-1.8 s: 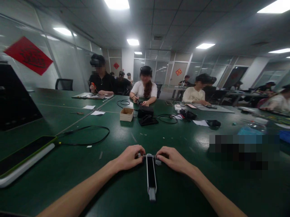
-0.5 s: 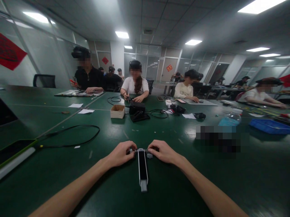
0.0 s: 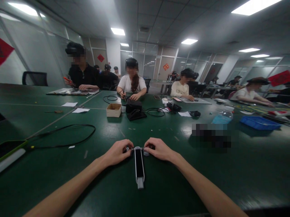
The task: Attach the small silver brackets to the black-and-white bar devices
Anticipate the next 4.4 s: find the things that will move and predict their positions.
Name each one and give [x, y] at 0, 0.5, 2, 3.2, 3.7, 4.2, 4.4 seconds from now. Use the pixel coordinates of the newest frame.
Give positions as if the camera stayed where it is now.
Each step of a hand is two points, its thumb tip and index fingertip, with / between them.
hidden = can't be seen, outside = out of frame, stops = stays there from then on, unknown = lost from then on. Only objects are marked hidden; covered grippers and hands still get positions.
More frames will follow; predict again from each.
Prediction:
right hand: [145, 149]/[145, 150] [145, 148]/[145, 150] [133, 145]/[134, 148] [146, 150]/[146, 151] stops

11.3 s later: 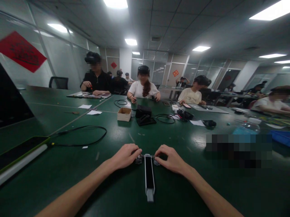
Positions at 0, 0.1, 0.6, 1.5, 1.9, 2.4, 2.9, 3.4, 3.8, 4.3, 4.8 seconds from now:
black-and-white bar device: [150, 175] [150, 175] [150, 176] hidden hidden hidden hidden hidden hidden hidden [189, 134]
small silver bracket: [139, 160] [138, 159] [138, 160] [176, 137] [181, 133] stops
left hand: [142, 149]/[139, 156] [141, 147]/[139, 154] [138, 144]/[136, 151] [138, 146]/[135, 153] stops
right hand: [156, 158]/[156, 158] [157, 158]/[156, 158] [149, 160]/[154, 159] [180, 139]/[177, 135] [186, 135]/[181, 131] [185, 134]/[182, 130] [186, 135]/[182, 129] [185, 135]/[182, 130] [185, 135]/[181, 130] [186, 134]/[183, 127] [186, 134]/[192, 132]

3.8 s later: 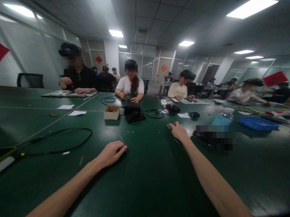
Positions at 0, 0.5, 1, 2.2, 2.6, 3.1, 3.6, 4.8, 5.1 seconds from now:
black-and-white bar device: hidden hidden [176, 128] [180, 132] [180, 132] [180, 133] hidden [180, 131] [180, 131]
right hand: [173, 129]/[169, 124] [173, 128]/[171, 122] [173, 128]/[179, 125] [174, 128]/[179, 127] [178, 124]/[179, 128] [181, 126]/[182, 126] [171, 123]/[170, 124] [177, 130]/[180, 133] [178, 130]/[181, 132]

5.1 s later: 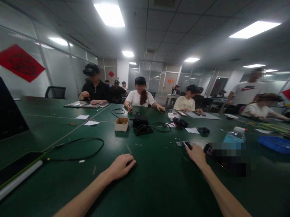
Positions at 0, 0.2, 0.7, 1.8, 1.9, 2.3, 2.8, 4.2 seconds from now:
black-and-white bar device: [189, 146] [188, 146] [189, 146] [192, 150] [192, 151] [189, 150] [148, 179] [143, 182]
left hand: [135, 161]/[133, 166] [135, 161]/[134, 166] [135, 162]/[134, 166] [135, 161]/[134, 166] [135, 161]/[134, 166] [135, 161]/[134, 165] [141, 165]/[143, 161] [137, 164]/[143, 164]
right hand: [187, 146]/[190, 148] [186, 146]/[190, 147] [189, 148]/[191, 146] [191, 144]/[188, 149] [191, 145]/[188, 150] [187, 146]/[188, 152] [142, 170]/[147, 172] [169, 141]/[171, 138]

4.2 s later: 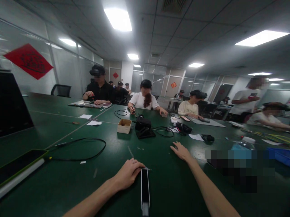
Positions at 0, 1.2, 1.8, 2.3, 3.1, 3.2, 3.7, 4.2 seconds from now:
small silver bracket: [181, 150] [181, 150] [181, 150] [181, 150] [181, 150] [164, 171] [165, 171] [166, 171]
right hand: [172, 147]/[174, 143] [193, 161]/[194, 155] [232, 170]/[259, 173] [246, 172]/[257, 178] [170, 164]/[167, 160] [163, 165]/[161, 161] [162, 167]/[162, 167] [167, 163]/[165, 164]

